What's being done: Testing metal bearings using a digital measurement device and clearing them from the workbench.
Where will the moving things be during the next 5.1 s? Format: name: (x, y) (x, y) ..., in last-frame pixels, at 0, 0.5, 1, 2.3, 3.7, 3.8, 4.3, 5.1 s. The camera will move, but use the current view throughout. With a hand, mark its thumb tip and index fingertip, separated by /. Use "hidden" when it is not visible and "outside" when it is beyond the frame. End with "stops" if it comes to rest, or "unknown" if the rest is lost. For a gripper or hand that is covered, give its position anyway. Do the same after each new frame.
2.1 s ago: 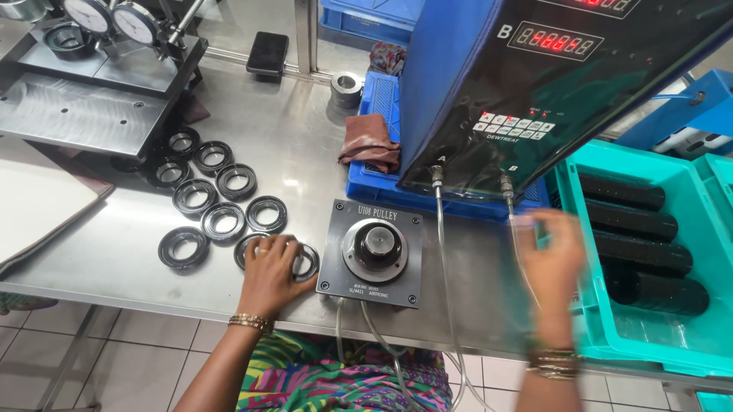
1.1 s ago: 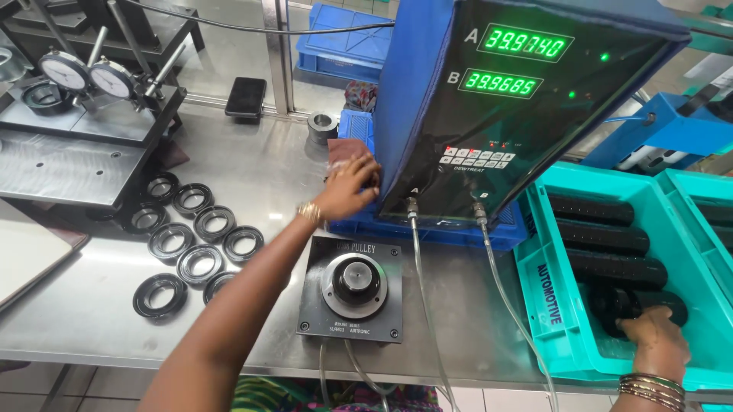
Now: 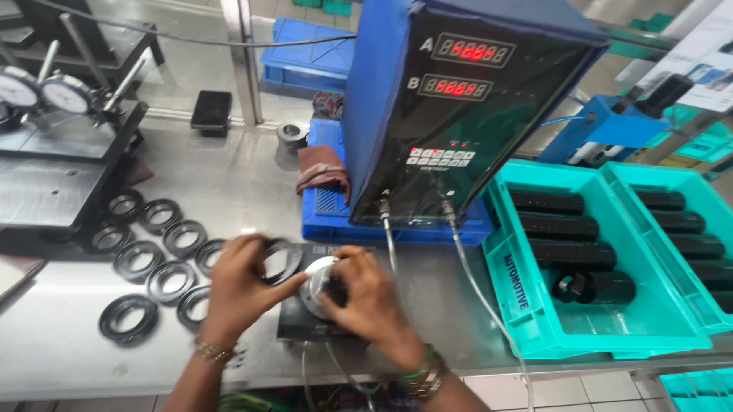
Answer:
black bearing ring: (278, 261) (249, 321) (247, 285) hidden (251, 239) stops
black bearing ring: (336, 286) (334, 282) (334, 282) (250, 263) (232, 278) stops
black bearing ring: (569, 286) (569, 286) (579, 289) (330, 276) (346, 270) (349, 268) (308, 229) (268, 284)
black bearing ring: hidden hidden hidden (588, 281) (599, 282) (565, 276) (349, 276) (338, 280)
black bearing ring: (196, 307) (195, 306) (196, 285) (198, 264) stops
left hand: (303, 275)/(261, 272) (271, 343)/(258, 298) (267, 297)/(258, 266) (270, 275)/(232, 280) (347, 304)/(341, 256) (357, 302)/(344, 249) (328, 255)/(293, 250) (286, 303)/(256, 293)
right hand: (321, 296)/(334, 270) (393, 247)/(406, 238) (566, 293)/(589, 299) (309, 288)/(318, 258) (620, 269)/(611, 260) (602, 268)/(577, 259) (329, 287)/(351, 248) (578, 255)/(604, 246)

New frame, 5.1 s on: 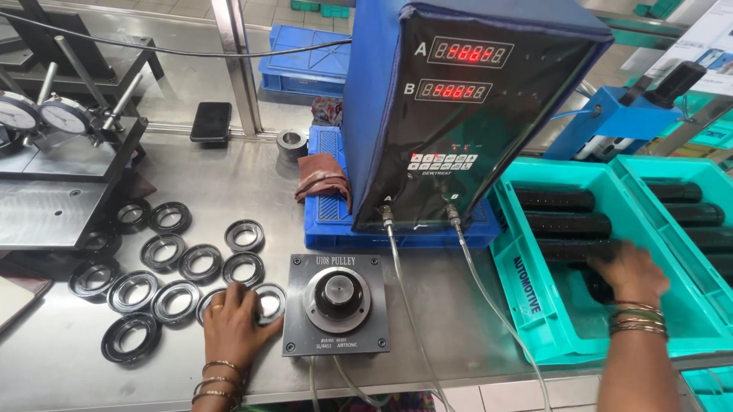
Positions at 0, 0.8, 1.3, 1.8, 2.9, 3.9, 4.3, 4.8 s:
black bearing ring: (213, 307) (213, 307) (211, 303) (210, 300) (192, 272) stops
black bearing ring: (266, 303) (270, 281) stops
black bearing ring: (339, 293) (337, 289) (248, 295) (249, 329) (221, 296) stops
black bearing ring: (601, 284) (565, 278) (323, 288) (335, 295) (339, 290) (206, 345) stops
black bearing ring: hidden hidden (603, 289) hidden (516, 280) (338, 290) stops
black bearing ring: hidden hidden hidden hidden (621, 295) (619, 285) (619, 283) (641, 279)
left hand: (286, 320)/(256, 310) (356, 311)/(336, 264) (267, 303)/(227, 309) (273, 341)/(250, 307) (360, 316)/(340, 268) (288, 305)/(263, 290) (354, 320)/(333, 257) (364, 313)/(347, 263)
right hand: (585, 256)/(611, 246) (596, 267)/(577, 269) (304, 302)/(312, 274) (559, 224)/(576, 229) (535, 276)/(529, 266) (585, 256)/(610, 239) (618, 278)/(646, 260) (651, 271)/(649, 272)

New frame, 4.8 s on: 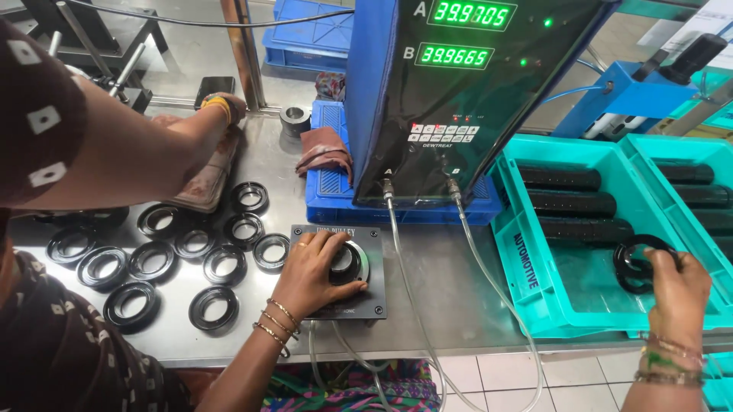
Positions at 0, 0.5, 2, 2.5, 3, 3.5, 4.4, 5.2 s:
black bearing ring: (342, 262) (272, 253) (253, 288) stops
black bearing ring: (641, 263) (370, 261) (342, 263) (342, 263) (342, 263) (342, 263) (359, 268) (253, 256)
black bearing ring: hidden (629, 276) (629, 276) (629, 268) (626, 273) (645, 260) (627, 269) (335, 263)
left hand: (363, 285)/(347, 236) (298, 260)/(259, 255) unknown
right hand: (653, 256)/(651, 257) (351, 267)/(371, 248) (614, 309)/(623, 323) (603, 274)/(634, 260) (622, 278)/(644, 272) (639, 250)/(657, 258) (650, 253)/(643, 248) (316, 273)/(325, 246)

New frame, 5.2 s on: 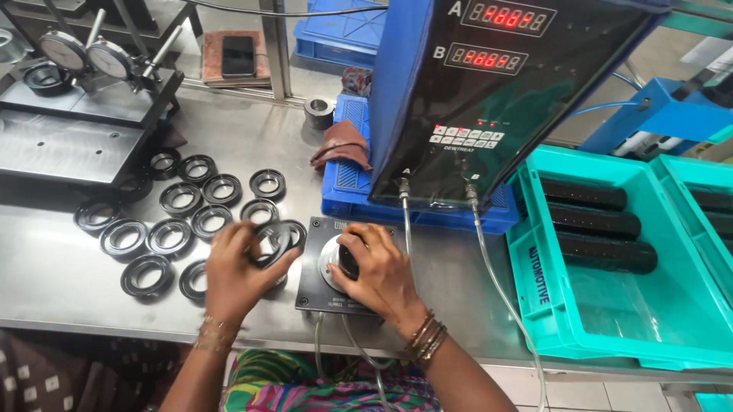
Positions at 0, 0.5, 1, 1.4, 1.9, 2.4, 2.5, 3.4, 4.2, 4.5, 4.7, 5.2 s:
brown cloth: (342, 147) (342, 147) (342, 147) (342, 147) (342, 147) (342, 147) (342, 147) (309, 135) (350, 146) stops
black bearing ring: (292, 235) (292, 235) (292, 235) (292, 235) (292, 235) (292, 235) (292, 235) (292, 235) (299, 222) (286, 227) (270, 231) (264, 237)
black bearing ring: (241, 251) (241, 251) (214, 242) (190, 240) stops
black bearing ring: (197, 282) (197, 282) (185, 278) (167, 281) stops
black bearing ring: (268, 276) (268, 276) (259, 240) (248, 240) (248, 240) (248, 240) (248, 240) (248, 240) (248, 240) (240, 238) (226, 239) (223, 236)
black bearing ring: (273, 244) (256, 313) (236, 276) (223, 277) (223, 277) (223, 277) (223, 277) (223, 277) (223, 277) (223, 277) (202, 279) (194, 284)
black bearing ring: (349, 259) (354, 263) (354, 263) (362, 265) (357, 266) (297, 237) (274, 243) (285, 269) (295, 271) (275, 269) (256, 270) (237, 270)
black bearing ring: hidden hidden hidden hidden (571, 251) (571, 270) (571, 267) (576, 285) (609, 270) (502, 243) (363, 257) (356, 264)
left hand: (294, 254)/(256, 254) (281, 324)/(263, 294) (264, 264)/(253, 247) (392, 288)/(373, 234) (377, 299)/(367, 239) (326, 252)/(291, 239) (302, 257)/(268, 245) (298, 131)/(297, 124) (310, 232)/(314, 224) (301, 264)/(302, 238) (281, 264)/(281, 237) (328, 271)/(324, 247)
right hand: (331, 267)/(341, 241) (464, 217)/(479, 212) (558, 240)/(552, 221) (552, 254)/(552, 261) (551, 256)/(553, 244) (553, 264)/(562, 268) (553, 265)/(565, 269) (558, 268)/(560, 276) (603, 257)/(609, 254) (513, 224)/(503, 236) (340, 266)/(371, 259) (492, 208)/(504, 207)

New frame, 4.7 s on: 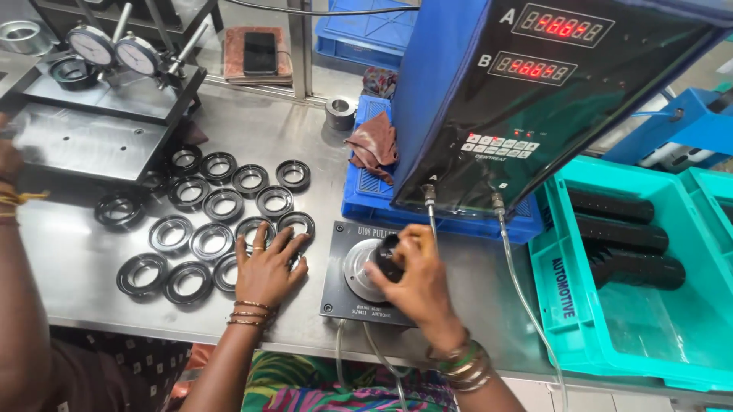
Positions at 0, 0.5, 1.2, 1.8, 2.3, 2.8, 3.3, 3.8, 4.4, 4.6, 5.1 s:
black bearing ring: (275, 201) (275, 201) (275, 201) (275, 201) (275, 201) (275, 201) (272, 201) (293, 179) stops
black bearing ring: (278, 265) (263, 265) stops
black bearing ring: (389, 257) (381, 264) (391, 264) (392, 241) (317, 237) (318, 223) (308, 188) (304, 175) stops
black bearing ring: hidden hidden (596, 268) (603, 262) (456, 257) (375, 267) (381, 267) (383, 269) (377, 266) (358, 221) (304, 289)
black bearing ring: hidden hidden hidden hidden hidden hidden (604, 273) (594, 281) (491, 257) (403, 264) (379, 265)
left hand: (303, 260)/(303, 233) (354, 270)/(350, 246) (388, 298)/(382, 238) (402, 264)/(368, 250) (334, 251)/(314, 240) (331, 245)/(314, 230) (320, 203)/(300, 183) (410, 298)/(403, 238) (395, 294)/(390, 244) (384, 252)/(349, 235) (315, 306)/(297, 285)
right hand: (367, 266)/(399, 260) (522, 214)/(534, 213) (592, 271)/(612, 267) (624, 252)/(626, 259) (435, 255)/(460, 225) (389, 264)/(408, 239) (592, 269)/(595, 269) (571, 274)/(567, 287) (476, 257)/(489, 256) (386, 267)/(410, 248) (485, 212)/(496, 217)

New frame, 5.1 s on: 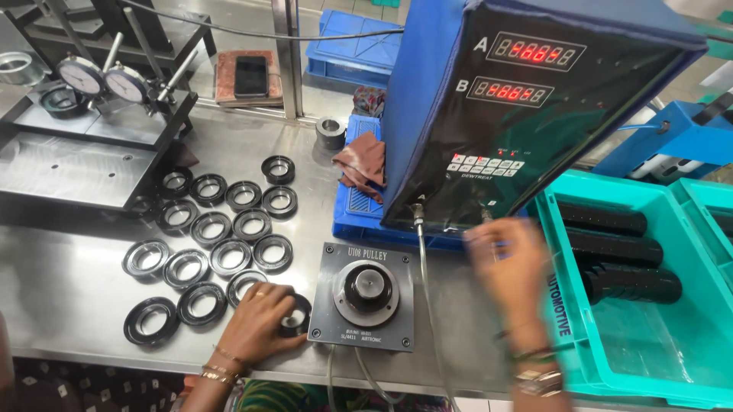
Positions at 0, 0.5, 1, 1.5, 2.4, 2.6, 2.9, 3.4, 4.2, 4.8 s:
black bearing ring: (271, 253) (269, 245) (266, 232) stops
black bearing ring: (202, 303) (202, 303) (202, 303) (202, 303) (179, 300) (169, 286) stops
black bearing ring: (245, 288) (237, 285) (235, 287) (235, 287) (223, 264) (207, 247) (190, 245) stops
black bearing ring: (292, 315) (285, 278) (278, 264) stops
black bearing ring: (368, 286) (368, 286) (373, 290) (329, 254) (240, 298) (226, 279) (211, 281) (211, 281) (205, 276) hidden
black bearing ring: hidden (600, 278) (636, 284) (376, 289) (374, 285) (374, 285) (372, 288) (372, 288) (247, 292) (217, 269)
black bearing ring: hidden hidden hidden hidden (607, 281) (610, 279) (626, 272) (512, 278) (368, 288) (372, 291)
left hand: (304, 332)/(285, 311) (302, 297)/(276, 279) (394, 322)/(374, 264) (353, 277)/(312, 266) (260, 317)/(235, 299) (255, 295)/(231, 279) (391, 317)/(368, 260) (390, 318)/(376, 268) (269, 306)/(240, 293) (399, 321)/(379, 266)
right hand: (469, 231)/(481, 234) (606, 281)/(616, 277) (633, 273)/(640, 263) (356, 298)/(375, 273) (605, 295)/(627, 278) (596, 283)/(621, 274) (624, 265)/(631, 262) (520, 270)/(515, 256) (499, 229)/(511, 228) (591, 276)/(611, 264)

